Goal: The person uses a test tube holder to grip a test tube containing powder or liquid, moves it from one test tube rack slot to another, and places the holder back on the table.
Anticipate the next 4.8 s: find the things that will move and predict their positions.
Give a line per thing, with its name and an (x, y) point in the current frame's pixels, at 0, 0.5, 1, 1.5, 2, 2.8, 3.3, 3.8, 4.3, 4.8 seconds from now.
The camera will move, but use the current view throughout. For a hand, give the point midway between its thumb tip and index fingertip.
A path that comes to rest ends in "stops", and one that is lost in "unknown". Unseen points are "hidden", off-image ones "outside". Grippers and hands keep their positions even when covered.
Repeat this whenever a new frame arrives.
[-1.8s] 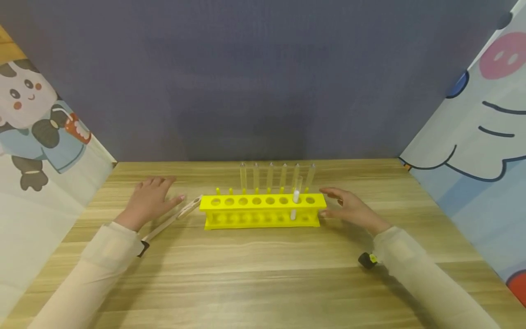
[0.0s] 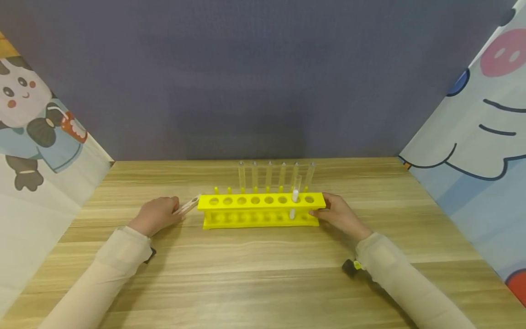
wooden test tube holder: (171, 218) (171, 217) (171, 217) (169, 212) (167, 205) (163, 196) (163, 194) (167, 192) (174, 192) (182, 192)
left hand: (180, 218) (180, 219) (180, 217) (179, 212) (177, 205) (171, 198) (172, 195) (177, 191) (185, 192) (192, 193)

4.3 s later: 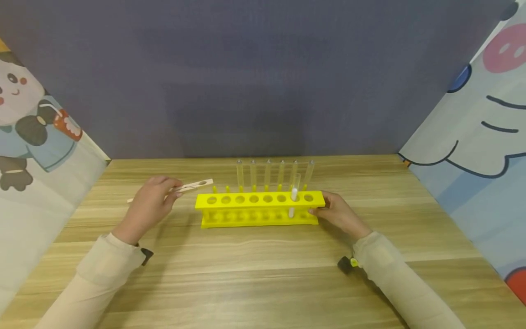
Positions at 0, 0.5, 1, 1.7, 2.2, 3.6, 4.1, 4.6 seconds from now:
wooden test tube holder: (170, 191) (178, 191) (187, 190) (199, 193) (206, 193) (223, 186) (228, 185) (235, 181)
left hand: (181, 192) (189, 192) (198, 191) (211, 196) (217, 195) (234, 187) (240, 186) (245, 182)

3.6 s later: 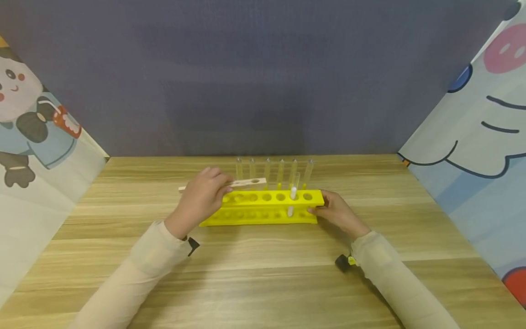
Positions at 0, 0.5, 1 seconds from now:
wooden test tube holder: (222, 185) (228, 184) (234, 180)
left hand: (234, 186) (239, 185) (245, 180)

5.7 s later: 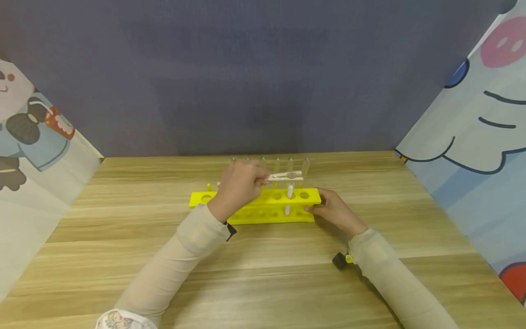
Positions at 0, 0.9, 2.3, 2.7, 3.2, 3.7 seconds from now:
wooden test tube holder: (260, 179) (263, 186) (261, 192) (261, 192) (262, 192) (262, 187)
left hand: (264, 183) (264, 186) (262, 194) (264, 197) (271, 194) (272, 188)

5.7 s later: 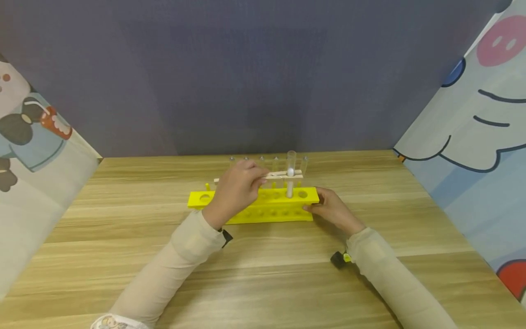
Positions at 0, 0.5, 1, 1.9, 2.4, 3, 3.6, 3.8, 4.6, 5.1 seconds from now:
wooden test tube holder: (258, 177) (254, 175) (248, 171) (241, 175) (243, 181) (245, 184) (245, 186) (244, 186) (244, 192) (244, 193)
test tube with white powder: (291, 175) (287, 173) (282, 169) (275, 173) (275, 179) (277, 183) (276, 186) (276, 186) (276, 192) (275, 192)
left hand: (270, 177) (266, 174) (259, 170) (253, 173) (253, 180) (256, 184) (256, 186) (256, 186) (256, 192) (256, 193)

